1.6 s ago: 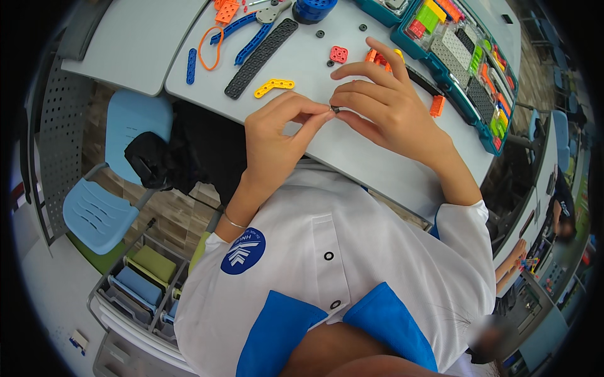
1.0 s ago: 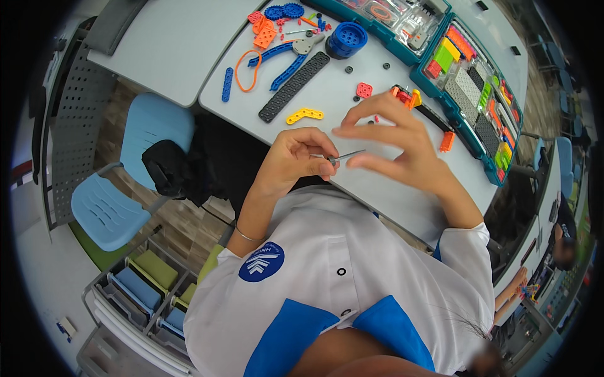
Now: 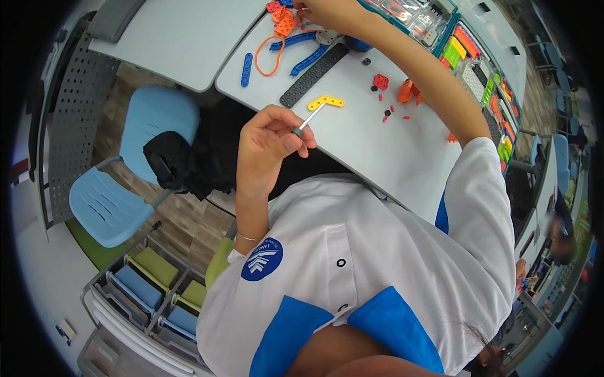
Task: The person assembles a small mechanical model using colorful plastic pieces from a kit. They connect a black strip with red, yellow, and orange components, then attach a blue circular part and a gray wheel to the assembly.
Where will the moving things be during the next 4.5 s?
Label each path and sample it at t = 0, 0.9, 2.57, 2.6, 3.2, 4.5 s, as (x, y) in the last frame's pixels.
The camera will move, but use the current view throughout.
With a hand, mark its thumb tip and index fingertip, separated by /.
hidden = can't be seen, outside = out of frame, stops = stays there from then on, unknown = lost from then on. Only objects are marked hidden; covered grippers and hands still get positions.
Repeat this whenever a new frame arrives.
thin metal axle: (311, 118) (363, 108) (381, 121) (380, 119) (379, 114) (373, 117)
dark gray spacer ring: (296, 132) (345, 118) (366, 139) (364, 136) (364, 127) (361, 132)
small red gear: hidden (388, 94) (408, 94) (407, 96) (397, 98) (379, 98)
blue plastic wheel: (385, 35) (408, 56) stops
left hand: (297, 138)/(297, 122) (340, 120)/(345, 110) (372, 144)/(365, 130) (370, 142)/(364, 128) (371, 135)/(363, 120) (368, 141)/(356, 126)
right hand: (304, 10)/(302, 6) (397, 95)/(370, 93) (410, 101)/(387, 90) (412, 100)/(386, 89) (411, 91)/(373, 96) (392, 96)/(362, 99)

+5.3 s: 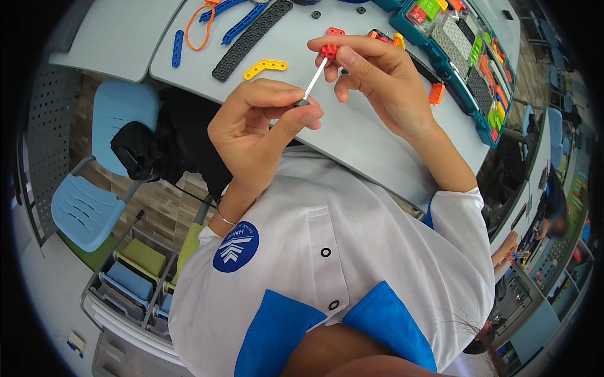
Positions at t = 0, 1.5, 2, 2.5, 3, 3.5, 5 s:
thin metal axle: (314, 80) (327, 84) (327, 83) (331, 75) (338, 75) (329, 97) (301, 65)
dark gray spacer ring: (302, 104) (321, 108) (323, 109) (330, 98) (331, 99) (326, 122) (293, 91)
small red gear: (328, 51) (333, 57) (331, 57) (331, 52) (340, 53) (330, 76) (296, 84)
left hand: (307, 105)/(290, 95) (327, 114)/(310, 101) (336, 122)/(326, 93) (335, 111)/(339, 79) (335, 112)/(337, 87) (326, 127)/(302, 107) (299, 97)/(291, 68)
right hand: (343, 50)/(311, 46) (336, 69)/(317, 47) (337, 65)/(317, 49) (338, 59)/(316, 51) (356, 42)/(319, 43) (341, 73)/(309, 77) (322, 22)/(324, 13)

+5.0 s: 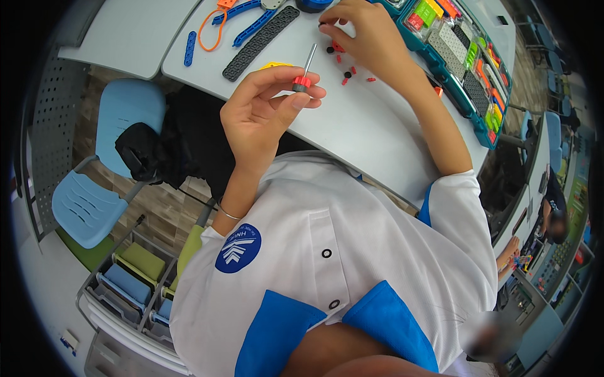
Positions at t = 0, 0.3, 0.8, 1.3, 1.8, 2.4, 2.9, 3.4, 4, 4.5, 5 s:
thin metal axle: (308, 65) (312, 65) (311, 69) (321, 75) (309, 74) (321, 77) (314, 80) (310, 65) (293, 62) (302, 64) (305, 64)
dark gray spacer ring: (299, 89) (301, 90) (296, 91) (308, 103) (302, 102) (313, 105) (314, 104) (302, 92) (297, 90) (302, 91) (305, 90)
small red gear: (302, 82) (305, 83) (301, 85) (312, 97) (303, 95) (315, 98) (314, 97) (304, 87) (296, 84) (301, 84) (304, 84)
dark gray spacer ring: (321, 25) (317, 42) (323, 49) (316, 90) (305, 86) (317, 90) (314, 89) (305, 79) (296, 77) (302, 77) (306, 77)
dark gray spacer ring: hidden hidden hidden hidden hidden (323, 54) (314, 63) (308, 71) (295, 71) (302, 71) (306, 71)
black strip with orange, red and yellow parts: (432, 82) (432, 82) (432, 82) (432, 82) (432, 82) hidden hidden hidden (408, 70) (423, 81) (413, 60)
left hand: (305, 94)/(298, 68) (305, 94)/(300, 68) (300, 94)/(297, 70) (318, 114)/(314, 79) (311, 110)/(304, 71) (323, 113)/(317, 78) (320, 112)/(310, 76) (309, 99)/(298, 56) (303, 95)/(290, 60) (306, 94)/(298, 58) (311, 94)/(302, 61)
right hand: (326, 29)/(328, 20) (325, 40)/(311, 38) (330, 53)/(319, 51) (350, 47)/(340, 37) (361, 27)/(360, 20) (332, 58)/(319, 37) (328, 70)/(315, 50) (340, 51)/(333, 40) (393, 67)/(385, 48) (400, 57)/(400, 51) (392, 36)/(391, 24)

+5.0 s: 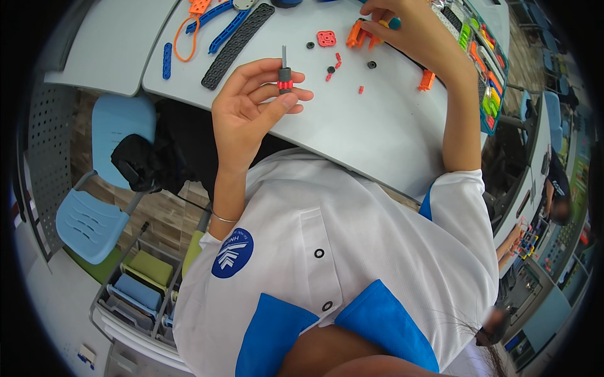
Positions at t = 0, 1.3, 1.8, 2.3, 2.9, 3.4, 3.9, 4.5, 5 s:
thin metal axle: (284, 64) (328, 87) (318, 76) (307, 66) (316, 66) (315, 64) (295, 59) (285, 60) (292, 57)
dark gray spacer ring: (286, 91) (315, 107) (304, 107) (293, 98) (305, 95) (303, 91) (285, 89) (276, 88) (283, 86)
small red gear: (285, 85) (320, 102) (307, 101) (297, 92) (307, 89) (306, 85) (288, 83) (279, 82) (285, 80)
dark gray spacer ring: (285, 78) (323, 96) (309, 94) (299, 85) (310, 83) (308, 80) (290, 76) (281, 76) (287, 73)
dark gray spacer ring: (285, 72) (326, 91) (312, 88) (301, 78) (312, 78) (310, 75) (291, 71) (282, 70) (289, 68)
dark gray spacer ring: (372, 65) (336, 81) (315, 81) (304, 72) (313, 72) (311, 70) (291, 65) (280, 65) (288, 63)
blue plastic wheel: hidden hidden outside (343, 11) (329, 52) (323, 56) (332, 4) (344, 7) (344, 7)
left hand: (293, 95)/(281, 61) (321, 117)/(319, 75) (316, 117)/(314, 70) (305, 103)/(301, 60) (316, 101)/(310, 61) (315, 98)/(308, 61) (299, 95)/(288, 59) (290, 95)/(280, 59) (294, 92)/(285, 57)
right hand: (376, 25)/(375, 12) (346, 89)/(335, 78) outside (353, 1)/(338, 8) (334, 35)/(299, 43) (332, 20)/(297, 44) (327, 13)/outside outside (308, 0)/outside

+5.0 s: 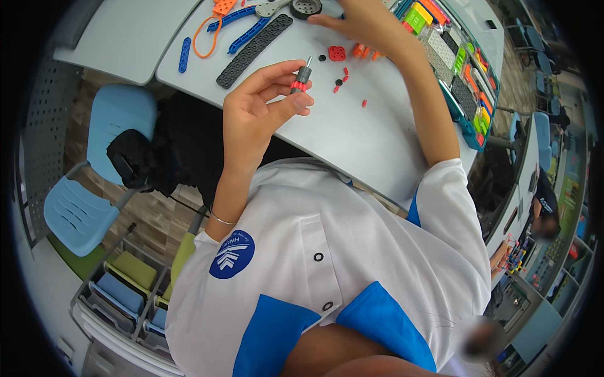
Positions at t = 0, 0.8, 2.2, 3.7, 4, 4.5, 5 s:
small red gear: (298, 86) (290, 80) (302, 91) (298, 105) (300, 99) hidden hidden
gray wheel with black tire: (306, 7) (355, 20) (309, 54) (325, 77) (322, 77) (322, 101) (325, 106)
left hand: (307, 98)/(299, 65) (299, 89)/(295, 58) (309, 102)/(303, 70) (307, 109)/(302, 94) (304, 103)/(300, 87) (309, 110)/(300, 86) (308, 112)/(310, 85)
right hand: (321, 16)/outside (361, 4)/(332, 15) (320, 21)/(286, 42) (309, 89)/(293, 63) (312, 99)/(302, 56) (315, 125)/(314, 85) (321, 128)/(319, 90)

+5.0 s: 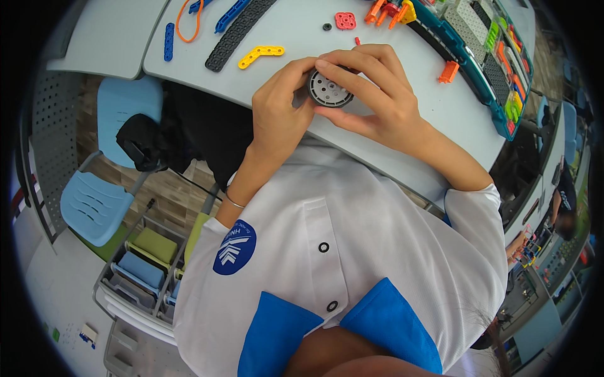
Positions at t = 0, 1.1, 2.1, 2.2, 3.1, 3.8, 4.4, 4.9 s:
thin metal axle: hidden hidden (496, 102) (500, 102) (480, 100) (473, 82) hidden hidden
small red gear: hidden (331, 78) (488, 79) (493, 78) (472, 70) hidden hidden hidden
black strip with orange, red and yellow parts: (423, 37) (423, 37) (435, 48) (434, 46) (450, 68) (430, 70) (417, 77) (430, 64)
gray wheel with black tire: (331, 87) (349, 70) (493, 93) (497, 94) (476, 86) (465, 72) (451, 67) (458, 77)
left hand: (317, 88)/(316, 58) (331, 84)/(327, 54) (428, 42)/(438, 36) (427, 38)/(436, 32) (458, 64)/(457, 52) (448, 61)/(438, 53) (431, 67)/(425, 62) (438, 19)/(424, 34)
right hand: (330, 108)/(323, 67) (351, 94)/(355, 59) (493, 104)/(502, 107) (495, 104)/(503, 108) (472, 99)/(485, 102) (469, 88)/(480, 81) (437, 84)/(465, 66) (442, 83)/(467, 82)

